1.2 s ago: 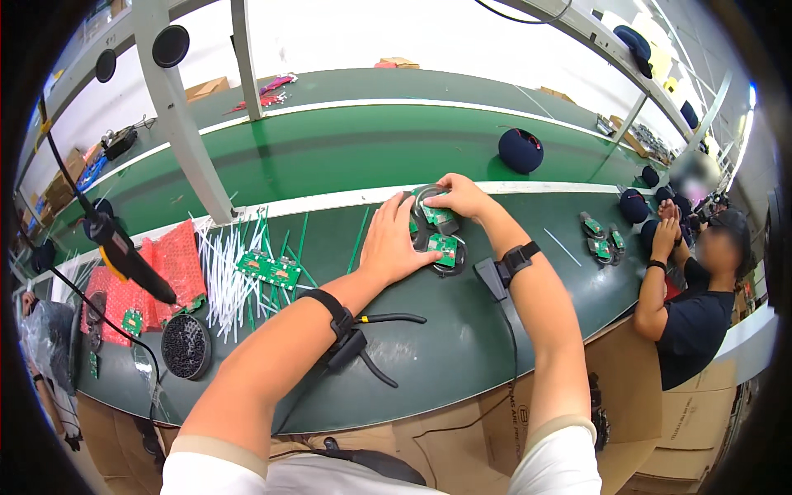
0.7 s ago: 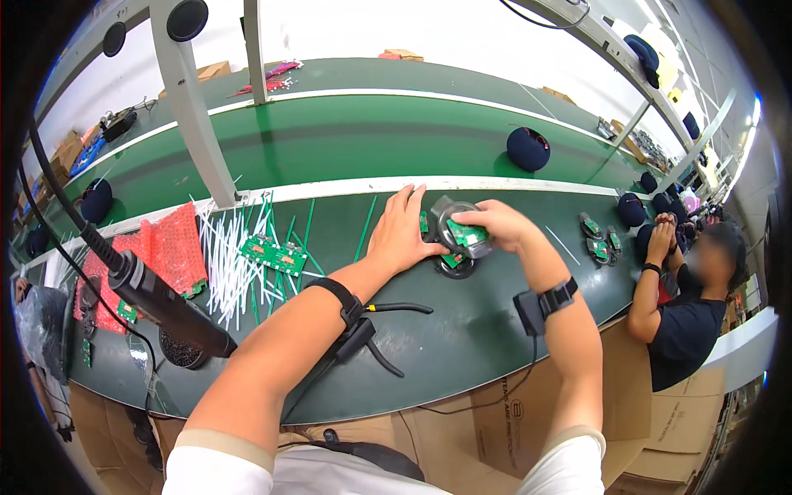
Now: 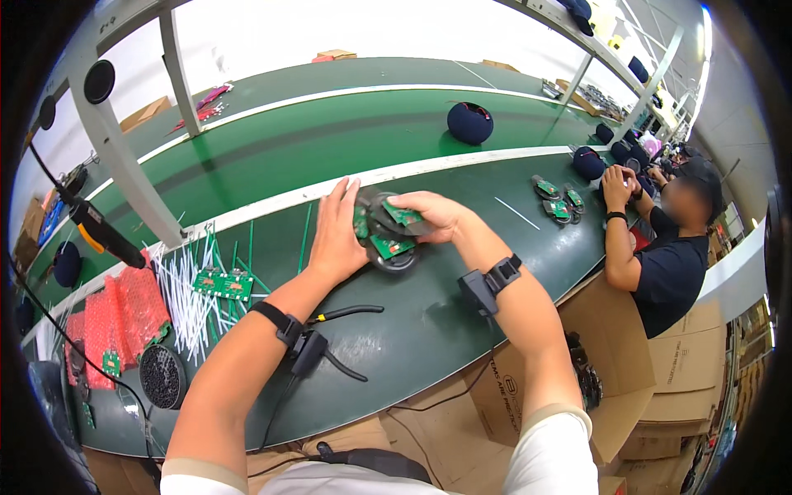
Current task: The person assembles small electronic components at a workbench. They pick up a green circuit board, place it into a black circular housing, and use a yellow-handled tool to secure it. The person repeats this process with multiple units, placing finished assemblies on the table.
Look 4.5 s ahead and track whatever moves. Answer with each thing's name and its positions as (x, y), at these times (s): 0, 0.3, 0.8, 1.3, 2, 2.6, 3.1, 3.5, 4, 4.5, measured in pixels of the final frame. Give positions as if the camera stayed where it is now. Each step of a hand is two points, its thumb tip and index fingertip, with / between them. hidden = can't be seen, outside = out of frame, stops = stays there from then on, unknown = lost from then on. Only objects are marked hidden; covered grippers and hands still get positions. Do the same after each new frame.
stack of black housings with green circuit boards: (389, 229) (526, 165) (539, 191) (539, 200) stops
black circular housing: (77, 355) (77, 355) (77, 355) (77, 355) (81, 339) (200, 434) (230, 405) (216, 429) (216, 429) (223, 419)
small green circuit board: (111, 363) (111, 363) (111, 363) (111, 363) (111, 363) (111, 363) (111, 344) (202, 433) (235, 431) (275, 371)
left hand: (380, 246)/(354, 181) (392, 258)/(374, 195) (399, 253)/(382, 204) (362, 387)/(365, 374) (81, 347)/(75, 352) (170, 418)/(168, 413) (111, 347)/(102, 345) (191, 439)/(177, 414) (219, 436)/(212, 410) (241, 438)/(203, 394)
right hand: (397, 196)/(385, 204) (540, 147)/(533, 155) (540, 162)/(556, 160) (429, 324)/(430, 314) (453, 299)/(454, 293) (217, 416)/(206, 385) (249, 389)/(242, 376) (232, 414)/(224, 394) (242, 422)/(235, 413) (265, 383)/(262, 360)

